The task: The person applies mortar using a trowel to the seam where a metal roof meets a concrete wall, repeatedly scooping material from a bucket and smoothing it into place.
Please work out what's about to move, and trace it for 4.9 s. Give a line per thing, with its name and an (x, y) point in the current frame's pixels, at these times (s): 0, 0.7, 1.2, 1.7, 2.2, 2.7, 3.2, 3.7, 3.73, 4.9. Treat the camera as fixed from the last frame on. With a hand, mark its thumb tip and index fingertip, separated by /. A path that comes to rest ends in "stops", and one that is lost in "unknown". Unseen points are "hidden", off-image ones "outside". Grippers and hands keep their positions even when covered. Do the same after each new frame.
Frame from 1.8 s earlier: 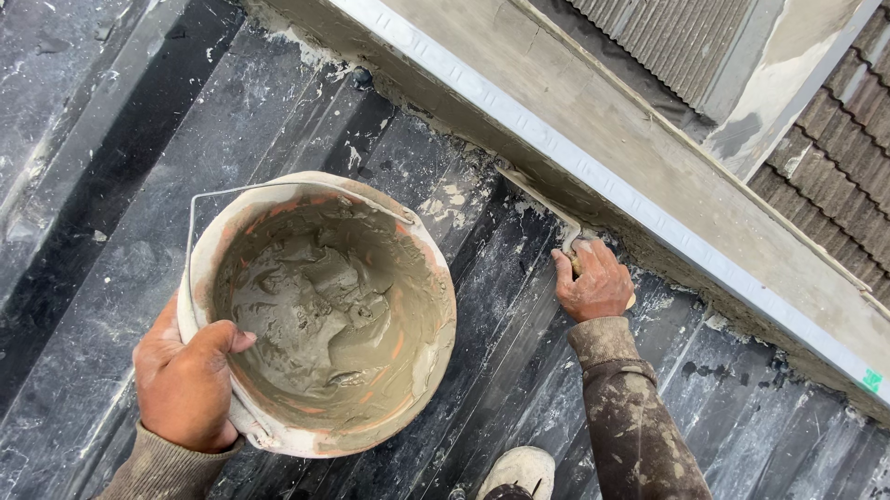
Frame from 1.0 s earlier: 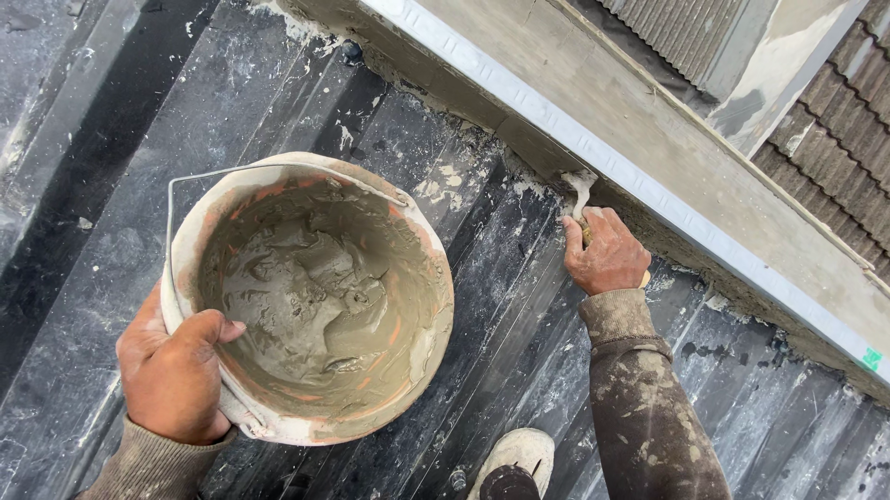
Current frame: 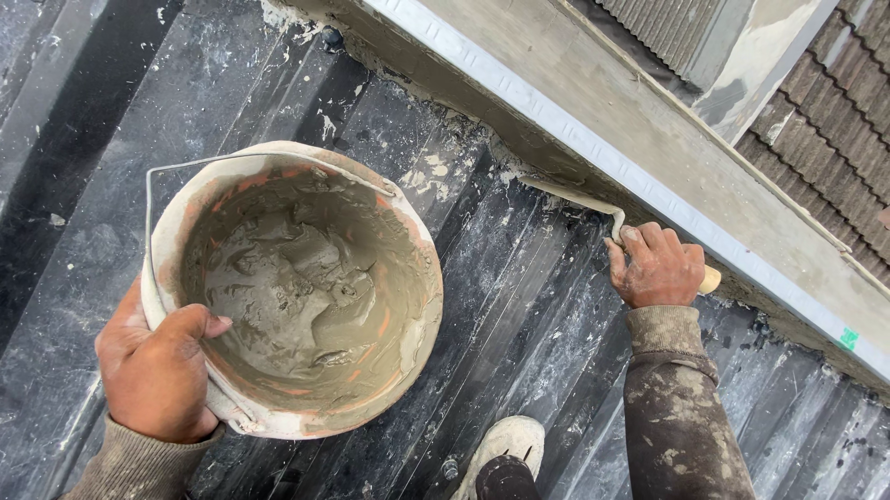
white and orange mortar bucket: (293, 290) (295, 292) (289, 292) (290, 294) (328, 298) (336, 304) (329, 318) (331, 314) (331, 314) (324, 310)
metal trowel with wooden handle: (595, 204) (579, 172) (563, 180) (574, 197) (501, 280) (491, 400) (555, 273) (576, 189) (578, 187) (595, 194)
left hand: (213, 320)/(196, 244) (217, 323)/(198, 249) (214, 326)/(199, 249) (213, 326)/(195, 248) (260, 336)/(239, 263) (304, 361)/(255, 276) (276, 362)/(243, 287) (273, 355)/(243, 286) stops
right hand: (610, 244)/(625, 238) (580, 220)/(598, 213) (566, 225)/(585, 219) (577, 233)/(596, 232) (526, 341)/(555, 328) (541, 453)/(537, 424) (567, 307)/(577, 293) (583, 232)/(604, 226) (586, 233)/(608, 227) (607, 242)/(626, 236)

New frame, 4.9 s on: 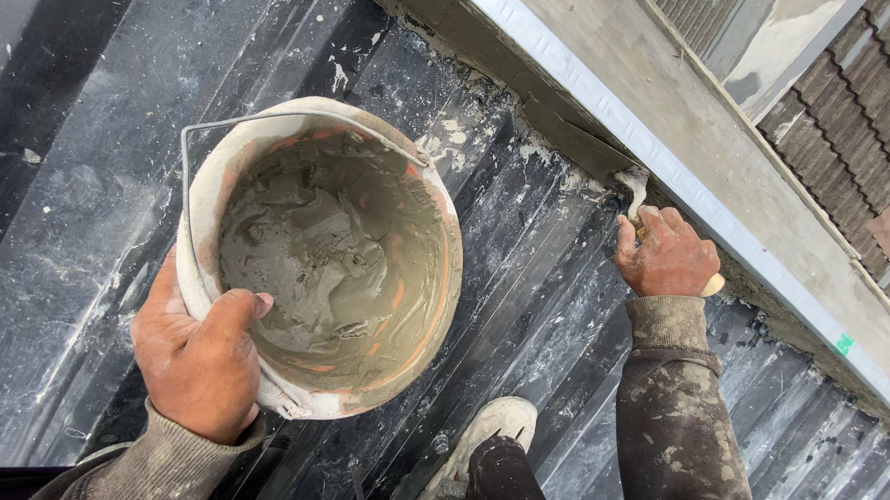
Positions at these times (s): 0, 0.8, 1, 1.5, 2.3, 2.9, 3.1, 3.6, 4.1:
metal trowel with wooden handle: (616, 169) (615, 214) (594, 186) (598, 176) (577, 142) (588, 131) (595, 162) (622, 167) (646, 176)
left hand: (257, 302)/(227, 217) (256, 306)/(229, 219) (246, 304)/(220, 219) (249, 298)/(224, 211) (253, 297)/(229, 211) (250, 278)/(228, 192) (251, 276)/(233, 191) (251, 268)/(223, 190) (253, 270)/(223, 189)
right hand: (621, 221)/(642, 217) (612, 254)/(634, 255) (596, 228)/(616, 227) (600, 223)/(621, 222) (569, 197)/(591, 197) (578, 185)/(597, 185) (591, 203)/(610, 206) (617, 208)/(637, 206) (634, 217)/(659, 216)

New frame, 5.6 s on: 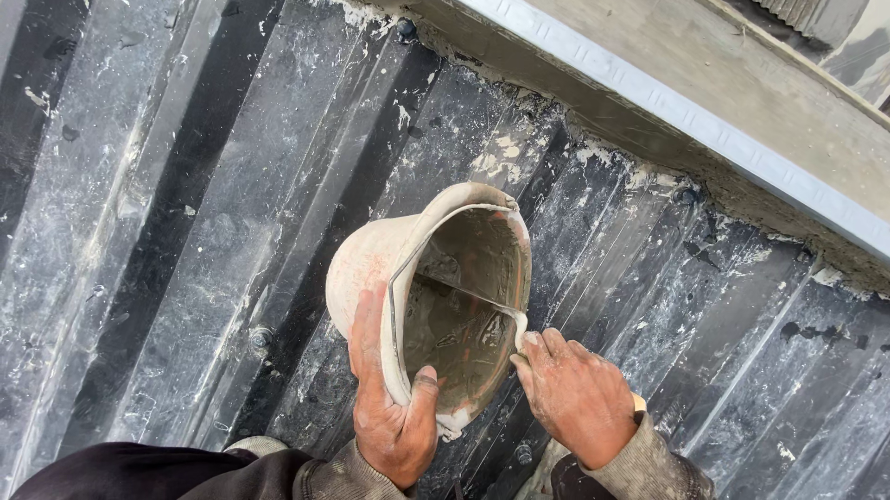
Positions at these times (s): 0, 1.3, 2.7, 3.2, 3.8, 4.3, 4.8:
white and orange mortar bucket: (434, 303) hidden (404, 418) (513, 452) (458, 460) (409, 455) (418, 474)
metal trowel with wooden handle: (494, 306) (498, 290) (577, 382) outside (772, 376) (753, 253) (764, 213)
right hand: (516, 371)/(528, 347) (543, 289)/(545, 271) (571, 387)/(589, 352) (736, 434)/(780, 410) (800, 432)/(821, 418) (762, 311)/(784, 305) (774, 274)/(793, 276)

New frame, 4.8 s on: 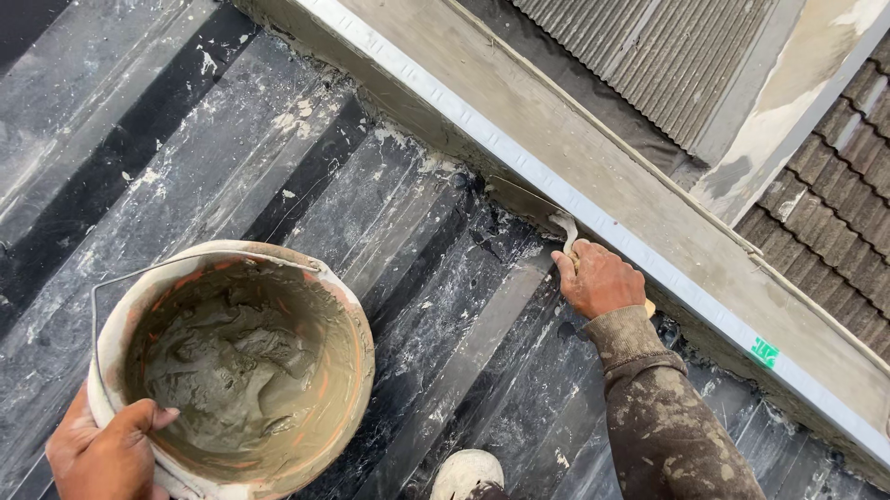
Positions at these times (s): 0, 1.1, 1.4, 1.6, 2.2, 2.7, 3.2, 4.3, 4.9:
white and orange mortar bucket: (232, 372) (233, 372) (257, 365) (236, 357) (231, 364) (244, 365) (237, 374) (239, 351) (235, 357)
metal trowel with wooden handle: (548, 210) (552, 214) (482, 301) (394, 364) (323, 364) (304, 361) (425, 348) (588, 220) (562, 239)
left hand: (158, 412)/(126, 348) (164, 407)/(139, 345) (197, 407)/(172, 340) (205, 413)/(146, 345) (214, 441)/(137, 371) (224, 438)/(164, 363) (196, 438)/(156, 378) (190, 415)/(151, 362) (187, 415)/(149, 358)
right hand: (555, 255)/(577, 263) (555, 259)/(577, 260) (508, 370)/(511, 359) (437, 420)/(439, 398) (373, 385)/(365, 362) (356, 359)/(335, 342) (458, 362)/(457, 345) (609, 257)/(626, 263) (563, 279)/(585, 278)

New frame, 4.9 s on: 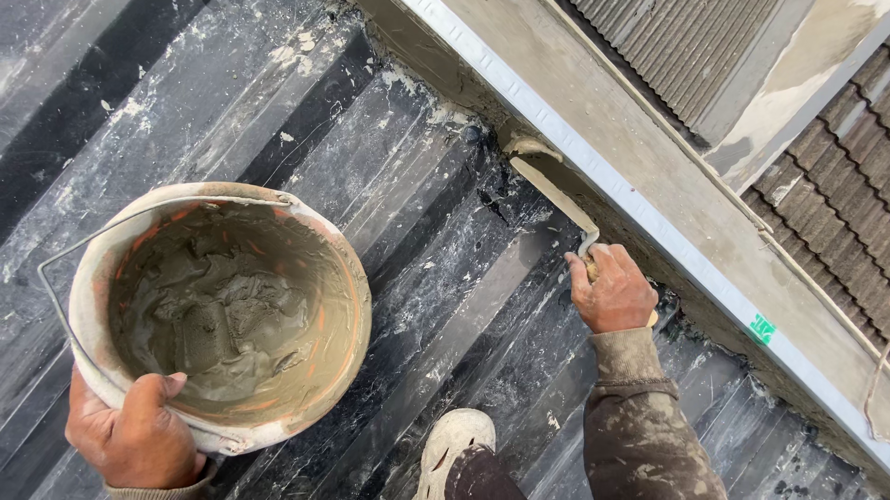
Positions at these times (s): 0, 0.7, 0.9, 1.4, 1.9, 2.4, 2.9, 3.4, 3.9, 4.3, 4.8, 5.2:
white and orange mortar bucket: (220, 318) (210, 322) (207, 313) (204, 306) (202, 295) (195, 298) (195, 307) (194, 310) (171, 314) (168, 322) (174, 320) (179, 315)
metal trowel with wooden handle: (573, 214) (582, 208) (587, 231) (634, 210) (598, 215) (579, 171) (589, 215) (582, 183) (566, 194) (548, 174) (544, 169) (540, 148)
left hand: (165, 379)/(119, 314) (152, 383)/(101, 313) (148, 376)/(98, 310) (148, 370)/(96, 319) (148, 364)/(88, 318) (145, 363)/(94, 316) (145, 368)/(93, 319) (151, 382)/(135, 382) (136, 374)/(79, 305) (152, 376)/(80, 304) (153, 377)/(87, 304) (159, 370)/(92, 300)
right hand: (570, 256)/(592, 256) (575, 244)/(598, 245) (591, 266)/(612, 264) (655, 250)/(675, 244) (601, 261)/(625, 257) (584, 222)/(606, 222) (595, 256)/(616, 251) (590, 238)/(615, 232) (576, 234)/(603, 231) (558, 215)/(594, 214) (556, 209)/(590, 209) (559, 193)/(588, 189)

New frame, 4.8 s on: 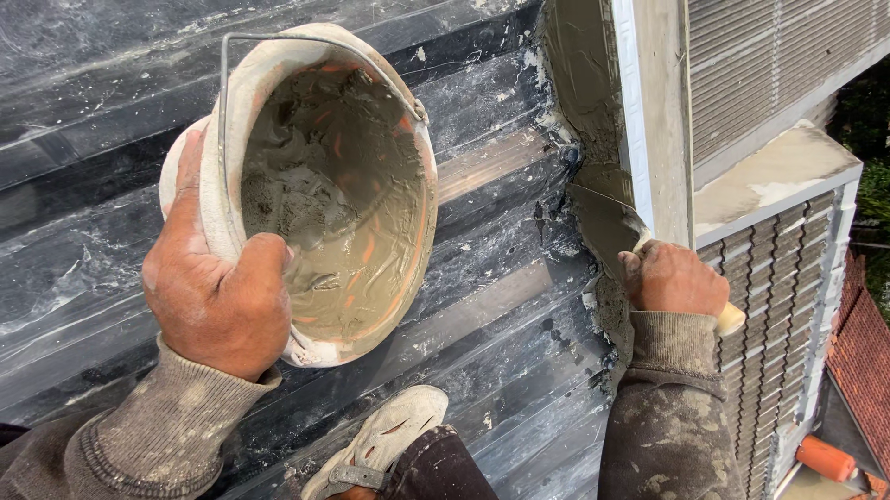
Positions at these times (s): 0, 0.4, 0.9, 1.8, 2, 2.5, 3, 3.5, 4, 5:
white and orange mortar bucket: (309, 194) (312, 191) (324, 209) (335, 200) (336, 186) (320, 181) (338, 194) (355, 217) (299, 204) (301, 193)
metal trowel with wooden handle: (626, 217) (638, 198) (619, 176) (432, 296) (413, 309) (417, 305) (458, 380) (477, 289) (594, 241) (617, 216)
left hand: (262, 248)/(217, 125) (267, 243)/(219, 123) (255, 243)/(227, 130) (246, 211)/(234, 115) (243, 207)/(221, 102) (218, 197)/(190, 99) (243, 213)/(223, 116) (269, 230)/(265, 134) (195, 209)/(189, 107) (208, 205)/(198, 106)
right hand: (622, 255)/(648, 268) (638, 244)/(660, 251) (607, 221)/(619, 235) (475, 351)/(463, 373) (468, 351)/(462, 382) (442, 363)/(457, 338) (479, 428)/(491, 408) (508, 320)/(514, 302) (580, 281)/(592, 282) (593, 261)/(596, 277)

